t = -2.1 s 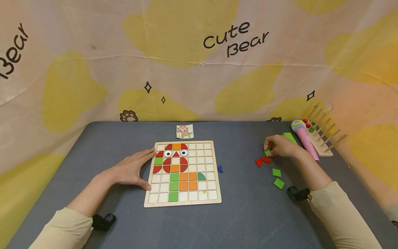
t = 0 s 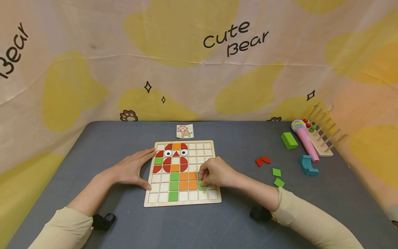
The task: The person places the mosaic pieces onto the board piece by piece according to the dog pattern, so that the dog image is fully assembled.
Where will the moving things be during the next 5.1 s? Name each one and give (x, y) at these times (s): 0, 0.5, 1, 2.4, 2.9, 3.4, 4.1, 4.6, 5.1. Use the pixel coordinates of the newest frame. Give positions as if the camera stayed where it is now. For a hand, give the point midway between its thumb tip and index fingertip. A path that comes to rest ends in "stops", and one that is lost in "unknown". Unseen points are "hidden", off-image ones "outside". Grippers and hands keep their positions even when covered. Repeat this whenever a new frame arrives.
green square tile: (277, 172) (277, 172) (277, 172) (277, 171) (275, 171) (238, 174) (204, 192) (203, 195) (203, 195)
right hand: (198, 184) (201, 180) (240, 157) (277, 173) (270, 170) (234, 174) (201, 190) (200, 194) (202, 188)

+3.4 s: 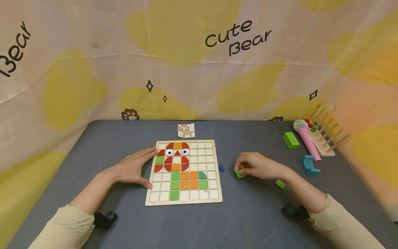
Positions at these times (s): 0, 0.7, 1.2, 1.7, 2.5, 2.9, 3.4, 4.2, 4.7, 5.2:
green square tile: (239, 174) (205, 191) (204, 194) stops
red quarter-circle tile: (268, 160) (268, 160) (268, 160) (268, 160) (268, 160) (268, 160) (267, 158) (226, 144) (205, 139) (194, 146)
right hand: (236, 174) (202, 190) (202, 193) (203, 188) (254, 153) (263, 160) (265, 160) (223, 144) (200, 141) (190, 147)

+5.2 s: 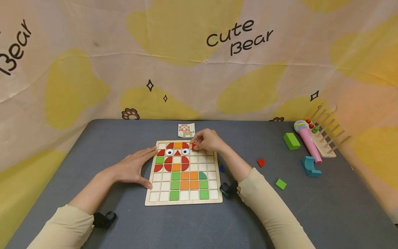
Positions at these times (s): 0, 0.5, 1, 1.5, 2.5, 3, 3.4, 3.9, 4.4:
green square tile: (281, 184) (281, 184) (281, 184) (281, 184) (281, 184) (280, 183) (279, 182) (251, 168) (218, 154)
right hand: (190, 147) (190, 151) (192, 150) (229, 149) (279, 183) (279, 185) (277, 182) (247, 168) (215, 152)

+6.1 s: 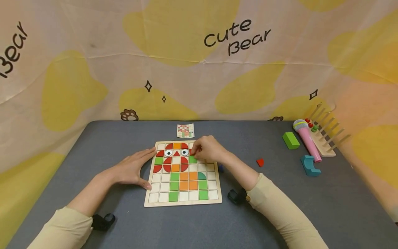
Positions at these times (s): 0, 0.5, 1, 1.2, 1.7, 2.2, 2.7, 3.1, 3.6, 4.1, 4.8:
red quarter-circle tile: (261, 163) (261, 163) (261, 163) (262, 163) (259, 163) (255, 164) (219, 160) (199, 162) (194, 167) stops
right hand: (192, 155) (225, 152) (255, 162) (259, 163) (258, 164) (253, 163) (216, 162) (193, 160) (188, 165) (188, 166) (211, 160)

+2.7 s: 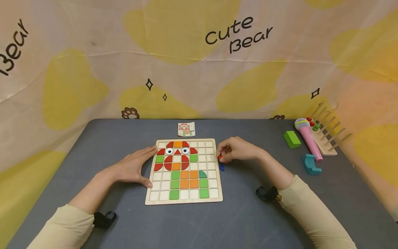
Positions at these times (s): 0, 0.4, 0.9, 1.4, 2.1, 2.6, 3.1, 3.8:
red quarter-circle tile: (220, 158) (199, 161) (195, 166) stops
right hand: (217, 160) (194, 159) (189, 164) (189, 165) (212, 159) (220, 167) (220, 170) unknown

